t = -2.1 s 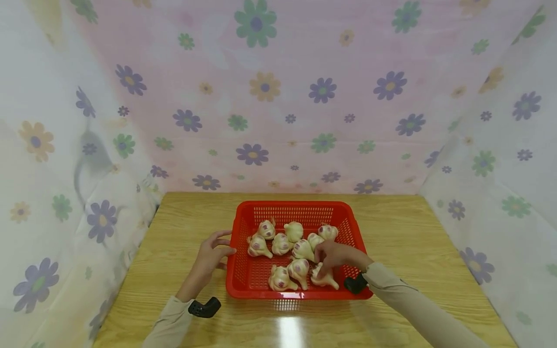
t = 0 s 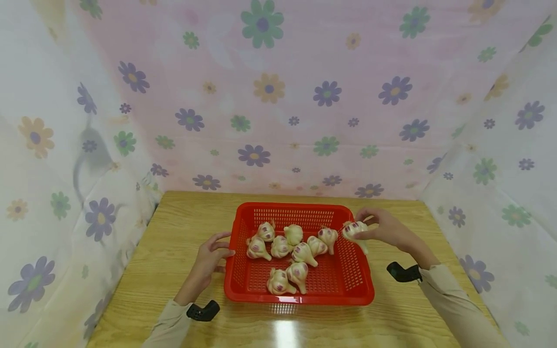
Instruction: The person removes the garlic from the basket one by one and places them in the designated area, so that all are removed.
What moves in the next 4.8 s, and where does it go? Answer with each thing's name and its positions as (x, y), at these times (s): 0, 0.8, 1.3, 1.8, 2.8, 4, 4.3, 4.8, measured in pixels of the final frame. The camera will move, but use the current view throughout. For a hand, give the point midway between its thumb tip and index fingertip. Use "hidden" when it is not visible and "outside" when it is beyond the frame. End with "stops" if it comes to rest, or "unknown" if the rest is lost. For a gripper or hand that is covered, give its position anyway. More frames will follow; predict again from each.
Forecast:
white garlic bulb: (354, 231) (367, 224) (368, 226) (368, 229) (371, 234) stops
right hand: (360, 232) (374, 223) (374, 226) (371, 229) (373, 233) (360, 222) (348, 228) (332, 244)

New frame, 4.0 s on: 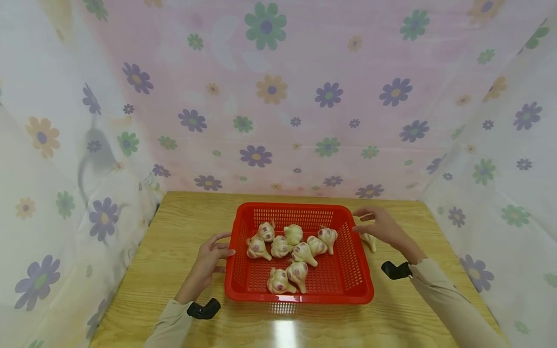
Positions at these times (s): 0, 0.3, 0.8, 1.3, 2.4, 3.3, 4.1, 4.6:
white garlic bulb: (298, 272) (298, 272) (298, 272) (298, 272) (294, 274) (296, 270) (315, 253) (337, 236)
right hand: (359, 222) (347, 228) (331, 244) (319, 257) (298, 270) (298, 270) (318, 253) (341, 235)

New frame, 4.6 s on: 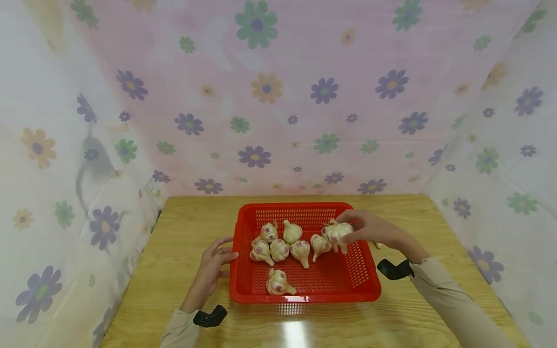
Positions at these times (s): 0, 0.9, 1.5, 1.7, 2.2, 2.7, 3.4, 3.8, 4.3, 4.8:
white garlic bulb: (340, 234) (390, 222) (400, 223) (402, 223) (401, 229) (395, 228) stops
right hand: (344, 232) (392, 219) (406, 217) (406, 219) (406, 222) (402, 221) (404, 220) (404, 215) (389, 214) (365, 218)

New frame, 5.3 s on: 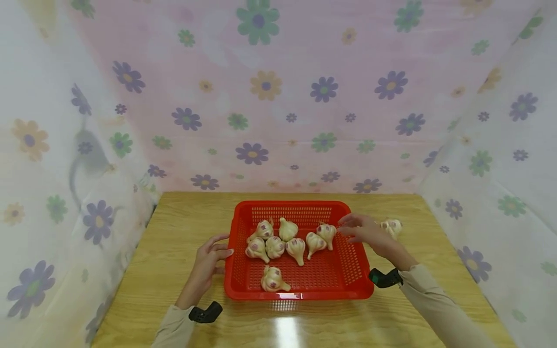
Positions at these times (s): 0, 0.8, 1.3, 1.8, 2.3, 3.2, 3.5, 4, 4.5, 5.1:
white garlic bulb: (315, 243) (315, 243) (307, 240) (301, 240) (301, 237) (315, 230) (319, 230) (332, 228) (342, 226) (354, 225)
right hand: (344, 228) (324, 237) (314, 238) (305, 241) (302, 237) (316, 230) (321, 230) (332, 228) (345, 225) (357, 223)

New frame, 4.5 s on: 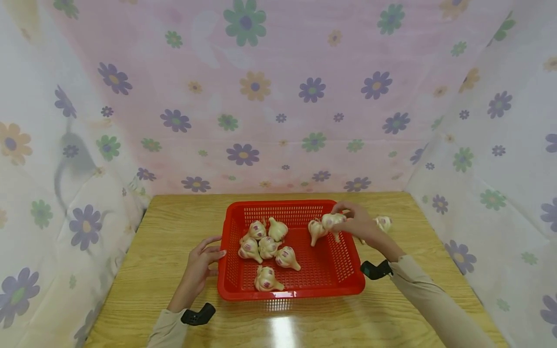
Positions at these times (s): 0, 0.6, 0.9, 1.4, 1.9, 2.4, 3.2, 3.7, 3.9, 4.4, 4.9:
white garlic bulb: (333, 223) (345, 222) (351, 221) (361, 221) (372, 219) (378, 219) (389, 217) (395, 217) (397, 218) (401, 219) (405, 221)
right hand: (336, 222) (347, 220) (353, 219) (365, 218) (375, 217) (383, 215) (394, 213) (399, 213) (401, 214) (404, 215) (409, 218)

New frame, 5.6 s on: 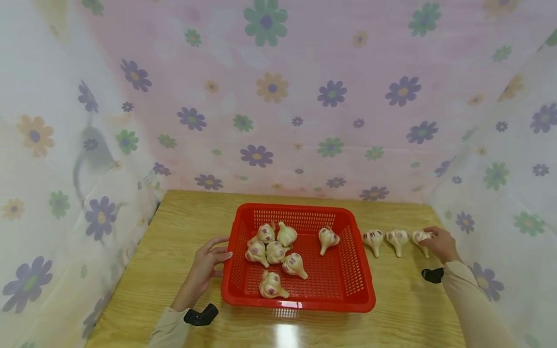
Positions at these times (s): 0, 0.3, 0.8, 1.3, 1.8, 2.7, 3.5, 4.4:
white garlic bulb: (327, 238) (327, 238) (327, 238) (327, 238) (327, 238) (327, 238) (327, 238) (314, 239)
right hand: (428, 237) (429, 236) (428, 236) (428, 230) (403, 219) (365, 221) (336, 226) (318, 235)

